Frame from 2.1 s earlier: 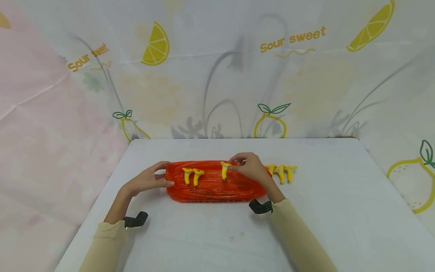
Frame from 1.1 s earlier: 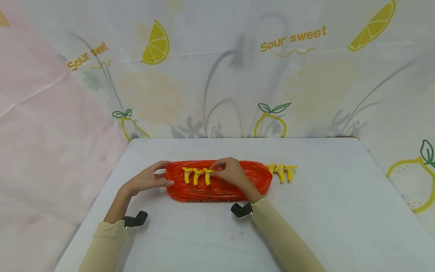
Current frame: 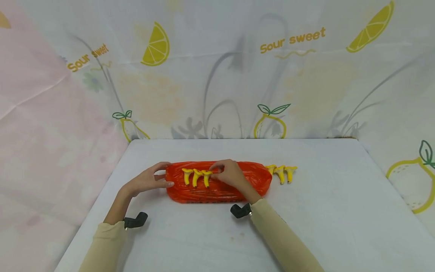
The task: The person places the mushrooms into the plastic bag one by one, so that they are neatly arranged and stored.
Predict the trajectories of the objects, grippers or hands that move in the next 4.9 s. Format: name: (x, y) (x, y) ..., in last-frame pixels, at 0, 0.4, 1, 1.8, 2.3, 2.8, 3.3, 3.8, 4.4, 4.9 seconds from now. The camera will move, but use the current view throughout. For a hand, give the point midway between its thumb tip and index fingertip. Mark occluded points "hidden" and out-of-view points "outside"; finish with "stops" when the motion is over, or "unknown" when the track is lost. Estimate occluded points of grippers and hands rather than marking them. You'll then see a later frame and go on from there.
right hand: (206, 174) (212, 172) (222, 171) (243, 167) (255, 165) (268, 167) (277, 169) (283, 169) (285, 169) (288, 170)

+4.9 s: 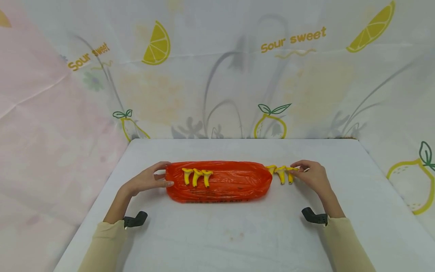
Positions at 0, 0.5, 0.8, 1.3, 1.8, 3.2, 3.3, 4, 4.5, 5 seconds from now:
yellow mushroom: (291, 174) (292, 174) (292, 173) (291, 168) (284, 164) (246, 163) (243, 163) (228, 168) (220, 172) (216, 175)
right hand: (288, 170) (292, 171) (292, 170) (292, 164) (286, 159) (247, 159) (244, 159) (228, 165) (219, 168) (214, 171)

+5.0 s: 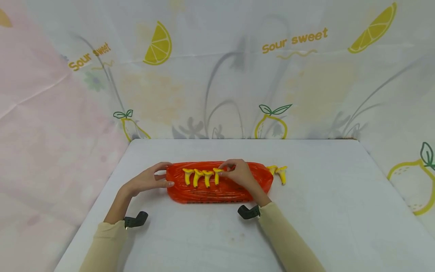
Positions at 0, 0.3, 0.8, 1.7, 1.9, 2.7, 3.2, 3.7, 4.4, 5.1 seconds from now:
right hand: (215, 172) (214, 173) (213, 174) (224, 172) (228, 172) (251, 167) (266, 168) (274, 171) (276, 171) (283, 171)

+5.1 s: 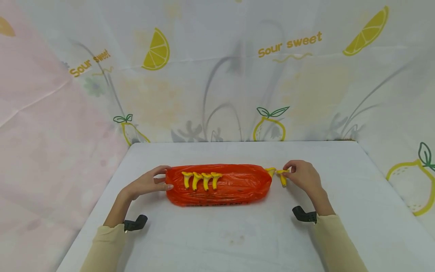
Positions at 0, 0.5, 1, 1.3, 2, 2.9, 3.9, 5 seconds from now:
yellow mushroom: (283, 177) (285, 177) (285, 174) (284, 171) (276, 166) (250, 166) (229, 174) (225, 180)
right hand: (282, 173) (287, 174) (287, 171) (287, 169) (280, 164) (252, 163) (231, 170) (224, 176)

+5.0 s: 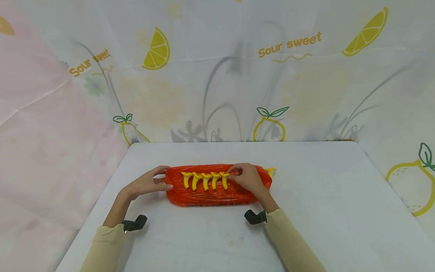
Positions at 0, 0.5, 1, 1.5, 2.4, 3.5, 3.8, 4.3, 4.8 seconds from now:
right hand: (224, 176) (225, 177) (228, 176) (234, 172) (257, 164) (267, 170) (270, 172) (275, 173) (276, 171)

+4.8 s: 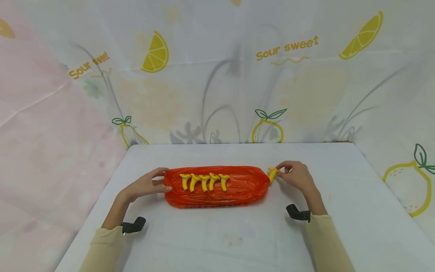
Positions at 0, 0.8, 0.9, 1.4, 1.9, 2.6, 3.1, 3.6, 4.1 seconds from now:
yellow mushroom: (273, 175) (272, 166) (271, 166) (260, 166) (251, 167) (237, 171) (232, 177) stops
right hand: (274, 172) (275, 165) (273, 164) (262, 164) (253, 164) (239, 168) (233, 174) (233, 176) (233, 178)

